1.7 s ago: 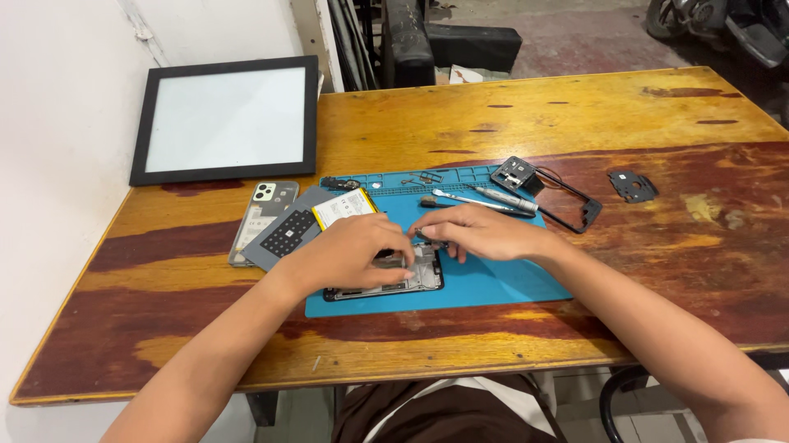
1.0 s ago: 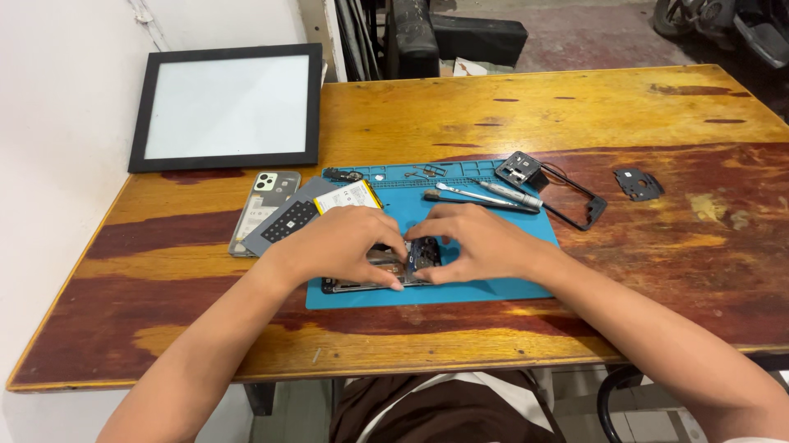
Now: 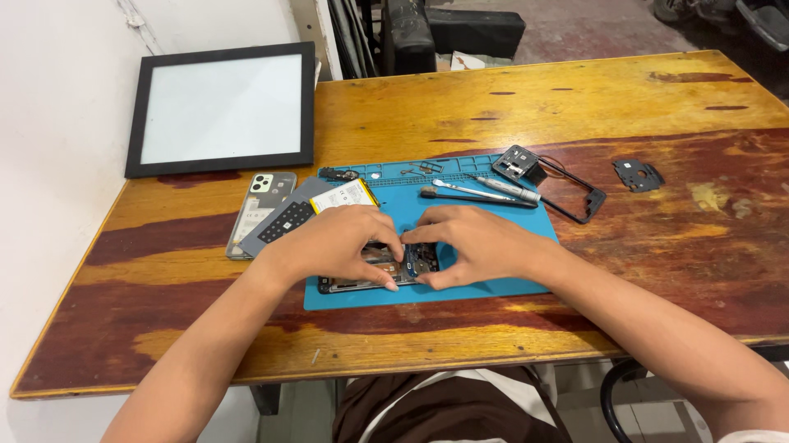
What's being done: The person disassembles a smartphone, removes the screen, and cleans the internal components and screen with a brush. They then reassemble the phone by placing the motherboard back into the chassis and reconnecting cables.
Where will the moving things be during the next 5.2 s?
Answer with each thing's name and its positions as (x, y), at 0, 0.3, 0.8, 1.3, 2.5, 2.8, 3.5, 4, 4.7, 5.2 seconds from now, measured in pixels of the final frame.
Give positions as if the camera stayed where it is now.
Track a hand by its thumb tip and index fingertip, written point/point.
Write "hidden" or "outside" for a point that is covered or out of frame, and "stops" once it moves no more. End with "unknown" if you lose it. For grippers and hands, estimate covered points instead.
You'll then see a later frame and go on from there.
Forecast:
left hand: (390, 293)/(395, 260) (390, 293)/(395, 260) (392, 292)/(395, 261) (391, 293)/(396, 262) (393, 293)/(395, 264) (392, 294)/(393, 262) (392, 293)/(395, 260) (391, 294)/(396, 262) (402, 297)/(398, 262) (402, 293)/(408, 271)
right hand: (426, 287)/(405, 245) (427, 287)/(406, 244) (424, 284)/(404, 240) (429, 286)/(407, 247) (449, 291)/(408, 259) (443, 298)/(436, 280) (441, 292)/(432, 278) (432, 287)/(404, 256) (436, 286)/(415, 251) (437, 276)/(417, 248)

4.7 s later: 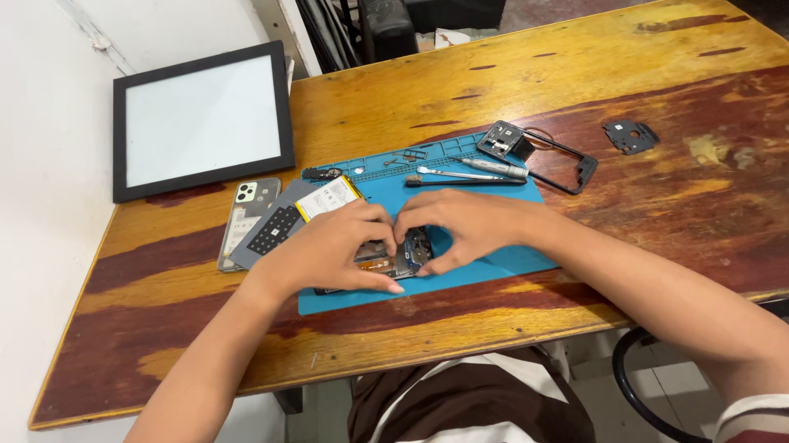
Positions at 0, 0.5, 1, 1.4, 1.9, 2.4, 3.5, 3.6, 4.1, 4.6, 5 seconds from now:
left hand: (393, 294)/(386, 258) (392, 290)/(397, 267) (397, 288)/(402, 272) (394, 286)/(400, 274) (379, 289)/(387, 277) (381, 289)/(369, 265) (392, 294)/(409, 287) (392, 294)/(407, 287) (393, 293)/(415, 277) (384, 289)/(413, 285) (392, 288)/(407, 283)
right hand: (426, 279)/(402, 245) (426, 269)/(404, 242) (423, 260)/(402, 234) (422, 262)/(405, 238) (422, 275)/(398, 244) (419, 283)/(395, 256) (435, 280)/(411, 249) stops

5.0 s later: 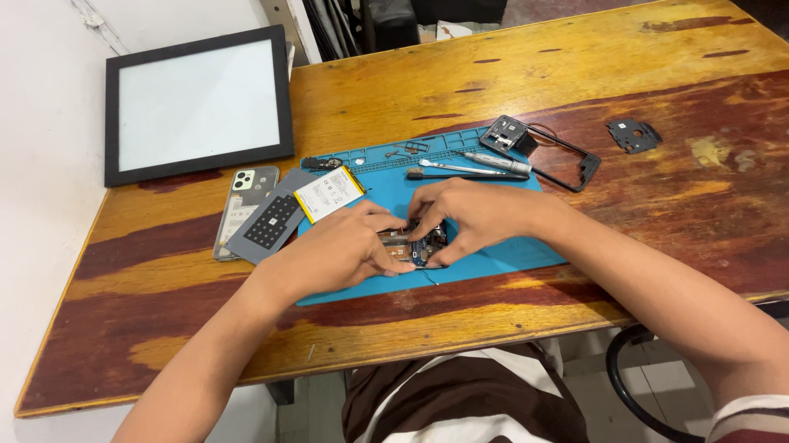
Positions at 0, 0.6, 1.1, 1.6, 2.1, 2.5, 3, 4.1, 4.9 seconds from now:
phone motherboard: (428, 244) (429, 245) (429, 244) (428, 242) (430, 242) (429, 240) (428, 241) (426, 241) (438, 229)
left hand: (395, 277)/(410, 273) (390, 280)/(407, 267) (405, 282)/(413, 246) (408, 285)/(417, 243) (412, 277)/(412, 230) (401, 291)/(400, 251) (404, 290)/(412, 252) (409, 278)/(407, 243) (428, 269)/(414, 239)
right hand: (439, 271)/(410, 244) (436, 269)/(419, 254) (448, 233)/(452, 223) (448, 234)/(443, 222) (450, 229)/(439, 220) (449, 228)/(439, 219) (447, 231)/(438, 220) (440, 237)/(437, 218) (439, 219)/(434, 205)

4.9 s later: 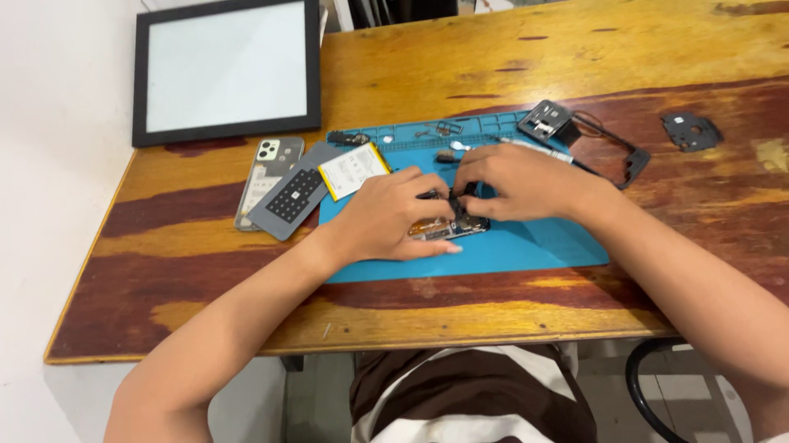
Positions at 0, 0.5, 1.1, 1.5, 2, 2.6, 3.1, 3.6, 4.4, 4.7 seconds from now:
open smartphone chassis: (429, 226) (430, 225) (433, 218) (442, 217) (464, 202) (462, 203) (476, 195) (446, 201) (432, 227) (431, 229)
phone motherboard: (466, 214) (466, 216) (470, 209) (480, 208) (500, 193) (499, 193) (499, 192) (484, 193) (447, 187) (450, 188)
small black cleaning brush: (448, 156) (448, 156) (494, 164) (457, 127) (263, 308) (186, 352) (285, 255) (483, 163) (522, 179) (526, 184)
left hand: (453, 255)/(441, 223) (453, 253)/(442, 227) (453, 244)/(446, 224) (461, 242)/(453, 222) (485, 223)/(475, 205) (487, 223)/(473, 206) (468, 218)/(475, 202) (468, 230)/(466, 203) (456, 224)/(427, 188) (458, 226)/(439, 206)
right hand: (468, 204)/(463, 190) (470, 205)/(464, 196) (504, 176)/(512, 166) (469, 128)/(465, 124) (327, 309)/(282, 302) (252, 342)/(232, 343) (321, 256)/(277, 253) (503, 164)/(488, 163) (533, 189)/(552, 190) (536, 192)/(556, 193)

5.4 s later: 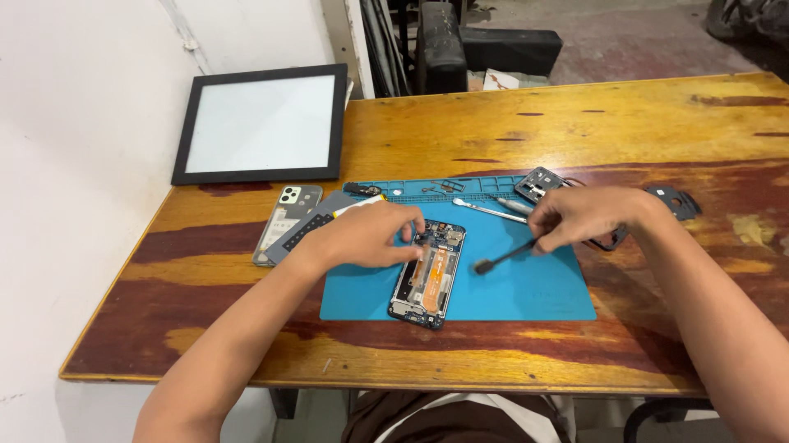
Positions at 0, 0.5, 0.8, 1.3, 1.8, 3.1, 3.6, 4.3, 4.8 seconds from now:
small black cleaning brush: (523, 249) (463, 259) (456, 263) (450, 264) (452, 264) (454, 270) (457, 262) (459, 266) (473, 249)
left hand: (416, 256)/(414, 233) (427, 261)/(412, 228) (422, 267)/(411, 231) (419, 266)/(412, 231) (423, 262)/(416, 228) (421, 257)/(416, 230) (418, 261)/(415, 237) (412, 255)/(425, 246) (423, 252)/(423, 247)
right hand: (536, 255)/(552, 252) (481, 278)/(437, 239) (465, 288)/(427, 239) (458, 285)/(427, 238) (461, 283)/(428, 240) (457, 284)/(430, 235) (461, 283)/(433, 243) (467, 273)/(445, 249) (483, 259)/(468, 238)

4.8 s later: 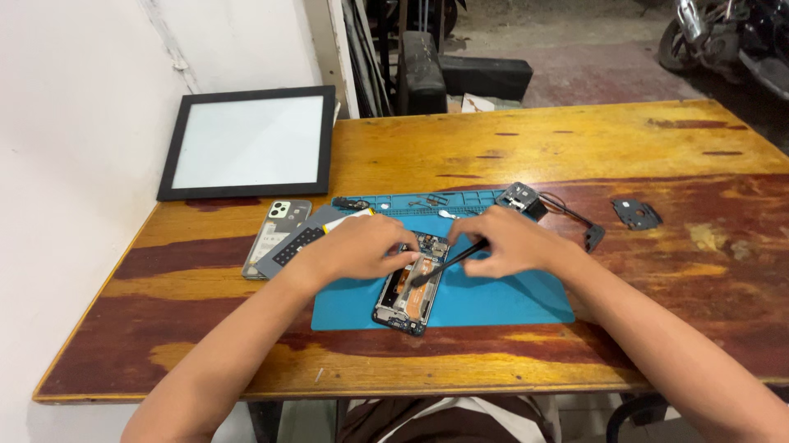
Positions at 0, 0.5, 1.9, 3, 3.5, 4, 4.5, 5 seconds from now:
open smartphone chassis: (412, 282) (413, 281) (418, 245) stops
phone motherboard: (429, 246) (429, 245) (414, 206) (413, 208) (412, 207) (415, 211) stops
small black cleaning brush: (461, 256) (475, 210) hidden hidden hidden hidden hidden hidden
left hand: (414, 260)/(413, 255) (438, 267)/(419, 232) (435, 211)/(433, 195) (434, 216)/(431, 194) (436, 214)/(431, 196) (437, 232)/(432, 198) stops
right hand: (471, 265)/(456, 246) (481, 219)/(481, 210) (449, 218)/(439, 218) (448, 222)/(436, 218) (449, 223)/(436, 220) (449, 223)/(439, 226) stops

